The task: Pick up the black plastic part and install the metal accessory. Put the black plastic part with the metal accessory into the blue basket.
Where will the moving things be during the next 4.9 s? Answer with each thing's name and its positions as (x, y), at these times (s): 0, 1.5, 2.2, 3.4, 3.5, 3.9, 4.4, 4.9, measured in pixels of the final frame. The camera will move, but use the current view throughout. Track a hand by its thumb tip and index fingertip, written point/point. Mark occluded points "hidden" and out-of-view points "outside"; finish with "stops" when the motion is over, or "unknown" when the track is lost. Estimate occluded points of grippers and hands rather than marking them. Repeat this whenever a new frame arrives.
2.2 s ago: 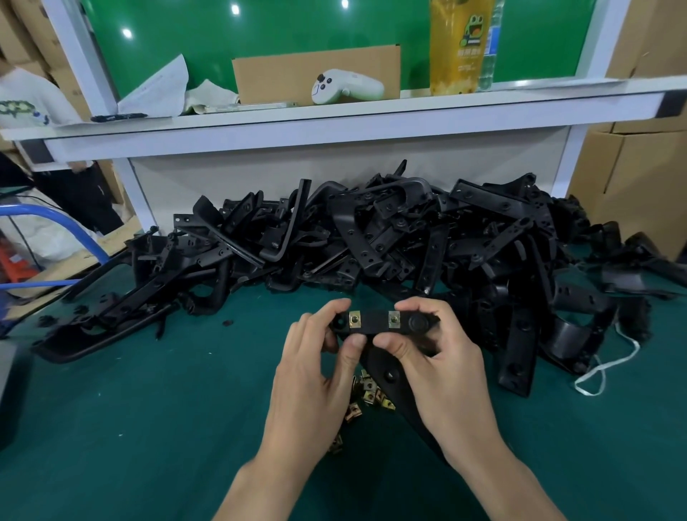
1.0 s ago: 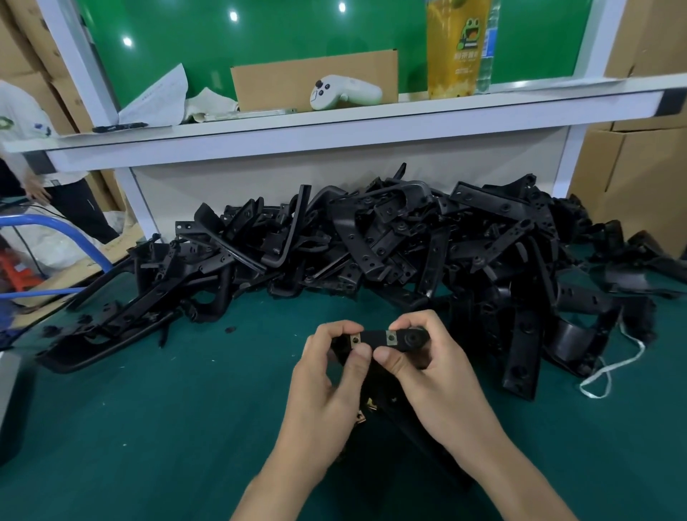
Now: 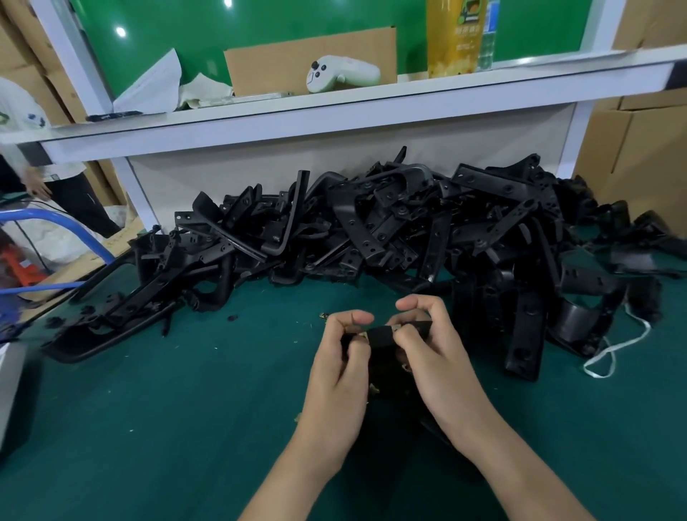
black plastic bracket: hidden (479, 353) (427, 352) (390, 321) (398, 321) (389, 323) (389, 335) (379, 356)
left hand: (359, 337)/(378, 320) (483, 449)/(441, 379) (398, 373)/(391, 361) (308, 332)/(313, 313) stops
right hand: (395, 327)/(395, 305) (562, 373)/(575, 316) (434, 348)/(434, 319) (400, 358)/(389, 315) (399, 354)/(393, 316) (379, 357)/(396, 332) (384, 367)/(395, 324) (383, 386)/(375, 342)

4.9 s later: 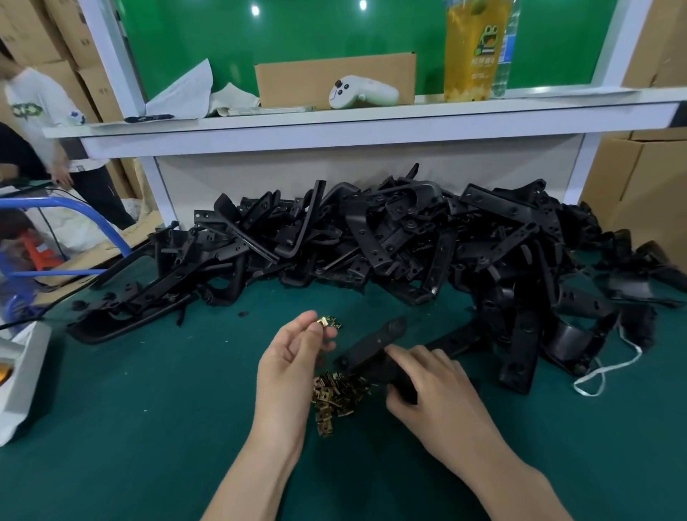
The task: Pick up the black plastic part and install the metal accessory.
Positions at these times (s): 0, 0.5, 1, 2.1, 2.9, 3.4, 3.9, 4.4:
small brass clip: (322, 322) (358, 343) (363, 343) (370, 341) (371, 345) (373, 350) stops
left hand: (315, 328)/(321, 315) (351, 338)/(362, 331) (356, 335)/(370, 328) (381, 358)/(377, 323) (383, 360)/(369, 326) (389, 363)/(378, 346) (385, 362)/(373, 350) (390, 365)/(371, 359)
right hand: (382, 387)/(378, 346) (374, 376)/(370, 361) (370, 376)/(365, 362) (379, 371)/(373, 364) (376, 372)/(373, 361) (377, 377)/(372, 369) stops

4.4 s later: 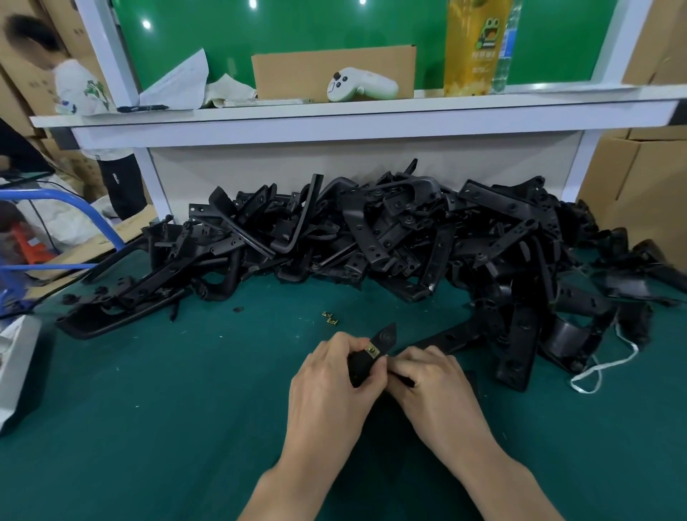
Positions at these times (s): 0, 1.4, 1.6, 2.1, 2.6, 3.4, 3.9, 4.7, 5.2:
black plastic bracket: (372, 354) (392, 335) stops
small brass clip: (371, 350) (407, 317) stops
small brass clip: hidden (345, 359) (350, 345) hidden hidden (326, 319) (306, 323) (320, 323) (332, 331)
left hand: (387, 361)/(367, 355) (360, 361)/(357, 358) (351, 354)/(349, 362) (316, 336)/(310, 361) (327, 323)/(328, 340) (319, 325)/(338, 323) (308, 323)/(324, 319) (321, 333)/(328, 309) (314, 327)/(325, 309)
right hand: (376, 370)/(370, 367) (400, 347)/(403, 335) (400, 347)/(402, 335) stops

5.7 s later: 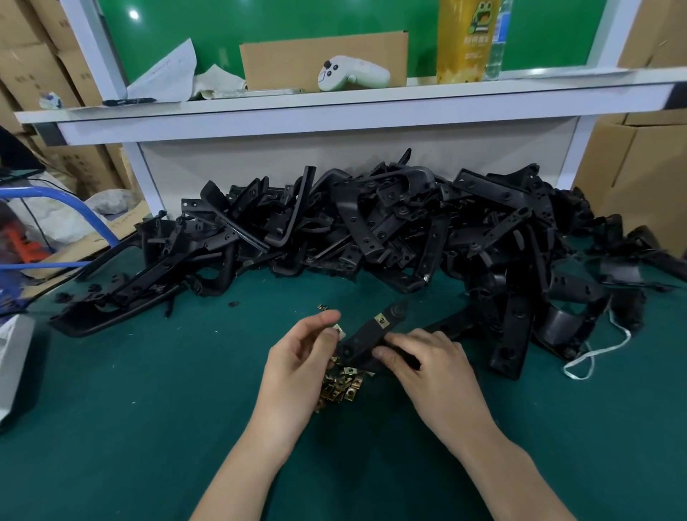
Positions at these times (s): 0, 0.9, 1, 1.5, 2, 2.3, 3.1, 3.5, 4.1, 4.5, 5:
small brass clip: (338, 332) (346, 340) (347, 341) (347, 347) (350, 345) (353, 339) (358, 349) (355, 349) (346, 328) stops
left hand: (331, 327)/(342, 313) (341, 337)/(345, 340) (341, 339)/(346, 343) (343, 346)/(346, 352) (349, 344)/(350, 342) (369, 363)/(353, 341) (368, 365)/(355, 355) (370, 365)/(354, 356) (360, 349)/(353, 325) (357, 347)/(350, 320) (359, 343)/(350, 316)

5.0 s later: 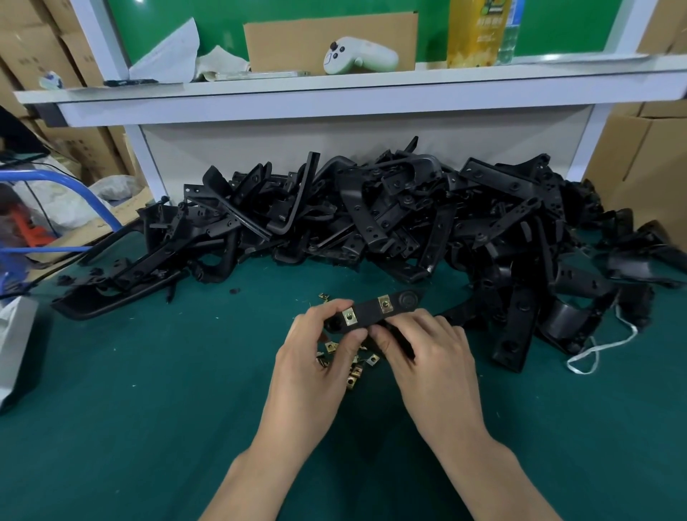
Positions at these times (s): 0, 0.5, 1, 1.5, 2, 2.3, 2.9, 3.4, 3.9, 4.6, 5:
black plastic bracket: (376, 321) (334, 277) (352, 261) (362, 265) (358, 266) (362, 271) (365, 272) (396, 334) (388, 353) (389, 364) (388, 362)
small brass clip: (385, 304) (364, 296) (375, 312) (373, 317) (370, 320) (369, 326) (369, 327) (407, 318) (390, 312) (390, 321) (390, 320)
small brass clip: (349, 317) (331, 320) (340, 319) (339, 321) (335, 323) (334, 325) (335, 325) (366, 328) (351, 318) (349, 326) (349, 324)
left hand: (360, 332)/(351, 304) (323, 324)/(331, 310) (352, 334)/(336, 297) (349, 330)/(338, 299) (334, 333)/(343, 310) (325, 336)/(332, 299) (319, 339)/(336, 299) (365, 329)/(373, 333) (366, 331)/(356, 302) (353, 340)/(358, 316) (353, 338)/(358, 314)
right hand: (379, 328)/(380, 321) (372, 321)/(365, 295) (385, 316)/(373, 307) (384, 323)/(376, 299) (363, 330)/(368, 301) (365, 338)/(371, 316) (363, 339)/(372, 319) (423, 299)/(411, 288) (376, 329)/(389, 303) (368, 344)/(375, 316) (372, 345)/(377, 314)

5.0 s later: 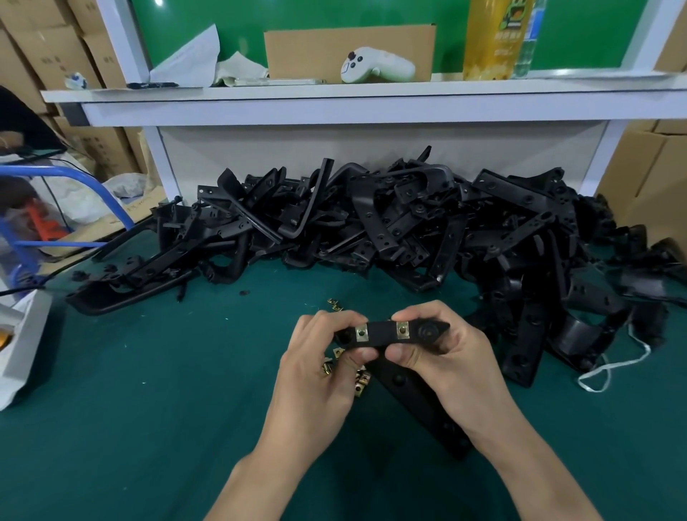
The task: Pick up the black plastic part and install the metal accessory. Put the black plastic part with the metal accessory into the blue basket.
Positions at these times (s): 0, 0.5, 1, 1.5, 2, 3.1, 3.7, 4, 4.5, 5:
black plastic bracket: (467, 334) (467, 334) (467, 334) (467, 334) (467, 334) (467, 334) (467, 334) (467, 334) (443, 324) (443, 304)
left hand: (364, 346)/(371, 322) (373, 341)/(363, 320) (372, 340)/(363, 316) (375, 345)/(362, 323) (362, 330)/(373, 346) outside (405, 433)/(364, 371) (386, 385)/(344, 330) (377, 354)/(375, 352) (383, 354)/(379, 351)
right hand: (384, 354)/(390, 323) (384, 354)/(394, 322) (390, 349)/(393, 314) (386, 343)/(387, 313) (392, 333)/(385, 321) outside (512, 388)/(518, 343) (415, 362)/(432, 329) (383, 337)/(394, 339) (419, 351)/(414, 319)

